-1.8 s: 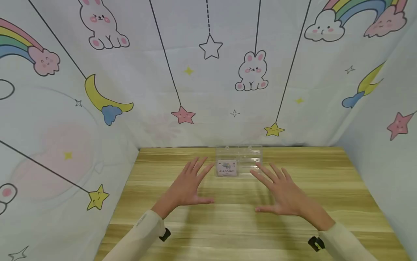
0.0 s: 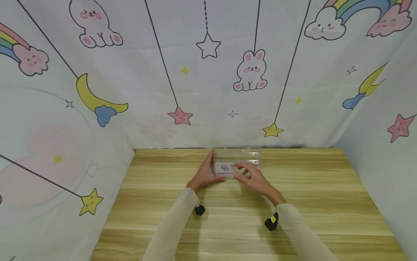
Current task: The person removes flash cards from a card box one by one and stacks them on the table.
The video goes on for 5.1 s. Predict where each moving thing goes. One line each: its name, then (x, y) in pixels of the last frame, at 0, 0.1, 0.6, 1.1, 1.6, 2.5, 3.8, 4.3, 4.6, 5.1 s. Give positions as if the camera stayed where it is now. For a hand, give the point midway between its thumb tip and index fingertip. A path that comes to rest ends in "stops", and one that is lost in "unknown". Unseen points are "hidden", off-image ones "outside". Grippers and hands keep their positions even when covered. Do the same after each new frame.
pink elephant flash card: (225, 170) (225, 170) (225, 171) (225, 172) (225, 171) (247, 176) (253, 198) stops
right hand: (230, 169) (230, 169) (229, 170) (229, 170) (227, 169) (247, 171) (252, 195) (243, 179) (233, 173) (230, 170)

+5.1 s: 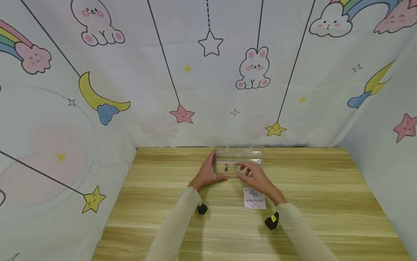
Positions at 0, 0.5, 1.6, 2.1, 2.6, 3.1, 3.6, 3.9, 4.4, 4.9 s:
orange play-the-guitar flash card: (227, 170) (227, 169) (226, 170) (228, 167) (238, 168) (247, 177) (255, 193) stops
right hand: (232, 169) (231, 169) (227, 170) (229, 163) (237, 163) (246, 172) (254, 186) (255, 189) stops

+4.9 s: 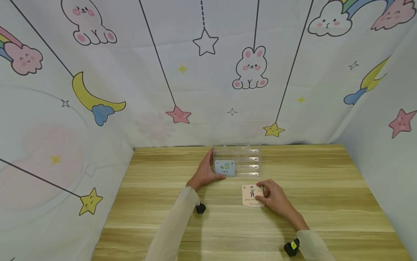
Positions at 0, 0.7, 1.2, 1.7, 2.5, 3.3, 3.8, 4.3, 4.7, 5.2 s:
blue tea flash card: (225, 169) (225, 169) (225, 169) (225, 169) (224, 170) (224, 169) (228, 168) (240, 172) (251, 183) (254, 197)
right hand: (252, 190) (251, 191) (242, 178) (230, 168) (228, 169) (225, 168) (228, 164) (239, 167) (249, 178) (253, 191)

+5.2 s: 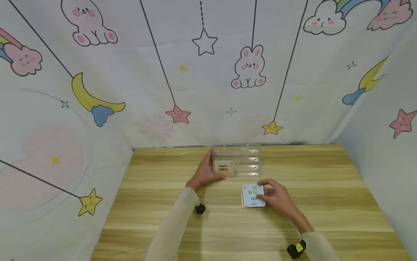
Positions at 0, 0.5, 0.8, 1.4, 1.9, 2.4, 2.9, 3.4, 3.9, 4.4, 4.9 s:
right hand: (253, 189) (252, 191) (251, 192) (250, 193) (250, 192) (247, 180) (233, 171) (229, 167) stops

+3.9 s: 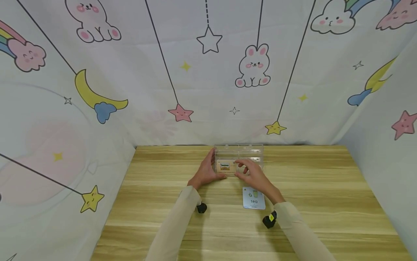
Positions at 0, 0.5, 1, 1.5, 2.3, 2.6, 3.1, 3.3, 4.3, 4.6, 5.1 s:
orange flash card with shop picture: (226, 167) (226, 168) (226, 169) (225, 169) (228, 166) (233, 167) (244, 173) (248, 176) (254, 197) stops
right hand: (231, 167) (231, 168) (230, 168) (226, 170) (228, 164) (231, 163) (242, 169) (246, 173) (253, 191) stops

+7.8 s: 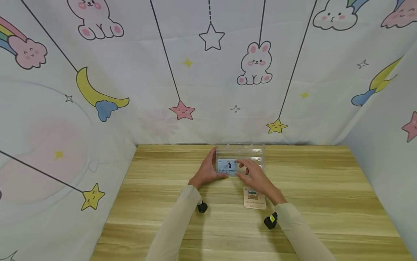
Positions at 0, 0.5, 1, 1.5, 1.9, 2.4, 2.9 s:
blue fisherman flash card: (227, 167) (228, 168) (227, 168) (227, 166) (228, 165) (235, 166) (245, 168)
right hand: (232, 167) (232, 167) (229, 169) (228, 165) (229, 163) (234, 162) (244, 165)

